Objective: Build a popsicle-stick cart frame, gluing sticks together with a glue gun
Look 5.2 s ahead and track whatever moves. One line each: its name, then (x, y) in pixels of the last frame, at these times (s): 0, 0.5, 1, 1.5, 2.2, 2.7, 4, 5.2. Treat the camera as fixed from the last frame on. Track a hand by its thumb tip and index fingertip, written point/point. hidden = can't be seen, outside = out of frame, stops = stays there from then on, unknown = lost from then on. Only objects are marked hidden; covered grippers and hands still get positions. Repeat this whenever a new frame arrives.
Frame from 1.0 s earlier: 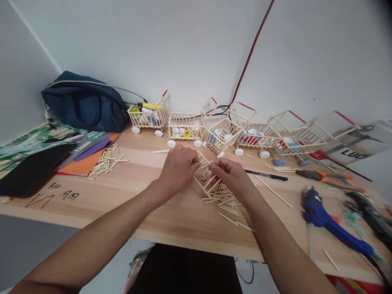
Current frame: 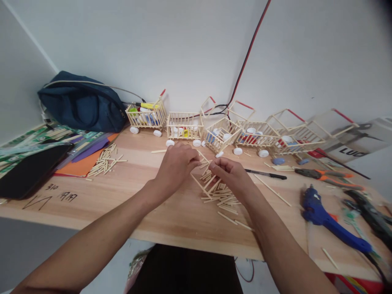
ladder-shaped wooden stick frame: (205, 175) (205, 171) (209, 164) (211, 159) (208, 159) (206, 161) (211, 164) (214, 168)
left hand: (199, 161)/(196, 165) (196, 151)/(195, 154) (197, 144)/(198, 147) (208, 160)/(208, 163) (206, 158)/(203, 161) (203, 157)/(201, 161) (210, 162)/(206, 165) (212, 166)/(210, 168)
right hand: (207, 164)/(212, 171) (210, 163)/(214, 170) (219, 158)/(221, 164) (221, 155)/(222, 160) (217, 158)/(215, 164) (214, 162)/(212, 167) (212, 162)/(209, 158) (211, 164)/(212, 162)

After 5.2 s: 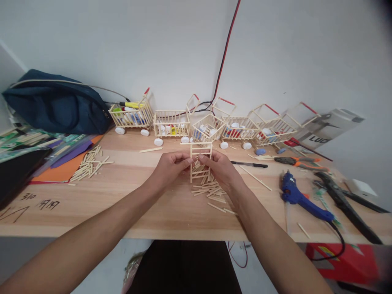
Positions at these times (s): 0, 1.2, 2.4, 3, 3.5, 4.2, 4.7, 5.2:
right hand: (198, 158)/(199, 157) (198, 156)/(200, 159) (203, 152)/(204, 150) (204, 151)/(202, 153) (202, 153)/(201, 156) stops

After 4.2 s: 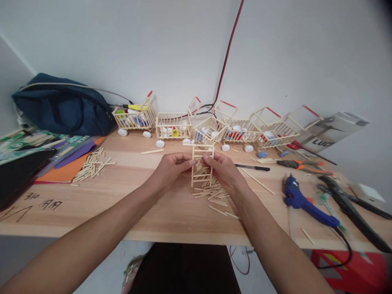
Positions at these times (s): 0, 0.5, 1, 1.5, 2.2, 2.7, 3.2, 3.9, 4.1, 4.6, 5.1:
ladder-shaped wooden stick frame: (202, 166) (202, 165) (202, 165) (203, 164) (197, 156) (182, 144) (178, 144) (194, 159) stops
short wooden stick: hidden hidden hidden hidden hidden hidden (200, 170) (199, 154) (198, 156) stops
left hand: (200, 162)/(197, 165) (200, 162)/(196, 165) (199, 161)/(196, 164) (201, 165)/(198, 165) (194, 157)/(190, 158) (179, 144)/(175, 145) (177, 144)/(172, 146) (191, 159)/(188, 159) (192, 159)/(189, 161) stops
right hand: (203, 156)/(202, 158) (202, 156)/(201, 161) (201, 156)/(201, 160) (203, 154)/(203, 160) (213, 148)/(207, 151) (203, 169)/(200, 165) (203, 171)/(202, 174) (208, 157)/(206, 160) (205, 159)/(204, 161) stops

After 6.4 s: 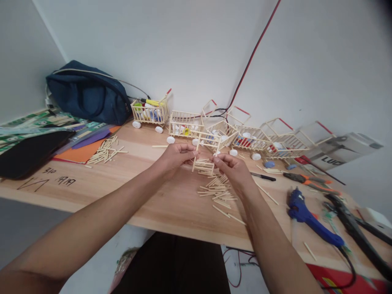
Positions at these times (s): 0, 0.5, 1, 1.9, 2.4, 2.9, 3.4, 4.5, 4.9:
ladder-shaped wooden stick frame: (206, 154) (206, 154) (204, 156) (206, 153) (207, 152) (207, 152) (203, 151) (200, 150) (199, 148)
short wooden stick: (206, 158) (206, 159) (204, 160) (206, 159) (206, 159) (206, 159) (213, 157) (218, 163) (222, 160)
left hand: (204, 154)/(198, 153) (205, 154)/(199, 154) (202, 150)/(197, 152) (204, 155)/(198, 156) (203, 155)/(199, 156) (200, 160)/(199, 156) (199, 152)/(196, 152) (199, 149)/(193, 151) (195, 146)/(192, 146)
right hand: (213, 159)/(211, 161) (213, 159)/(211, 162) (210, 161)/(209, 164) (213, 158)/(211, 160) (211, 159)/(210, 163) (211, 159)/(210, 163) (215, 157)/(211, 159) (223, 166)/(220, 166) (230, 164)/(226, 168)

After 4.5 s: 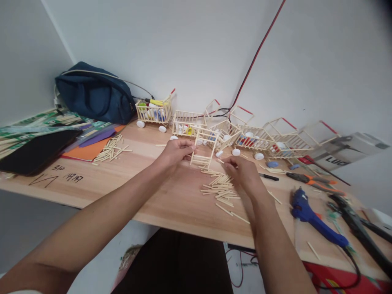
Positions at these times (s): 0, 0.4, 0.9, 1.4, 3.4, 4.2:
right hand: (226, 165)/(223, 165) (233, 163)/(229, 167) (224, 167)/(225, 172) (227, 160)/(225, 160) (139, 213)/(102, 203) (266, 205)/(256, 193)

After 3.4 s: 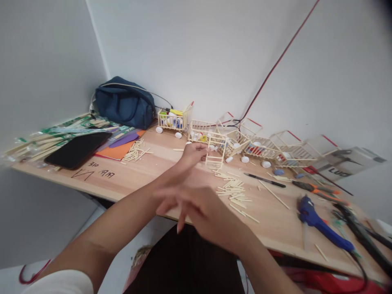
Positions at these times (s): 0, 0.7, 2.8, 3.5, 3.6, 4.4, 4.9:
ladder-shaped wooden stick frame: (216, 151) (217, 150) hidden (226, 156) (226, 158) (224, 159) (219, 153)
right hand: (180, 200)/(153, 190) (278, 206)/(269, 196) (215, 135)/(206, 139) (236, 162)/(232, 168) (235, 163)/(232, 169) (234, 165)/(231, 171) (238, 174)/(234, 174)

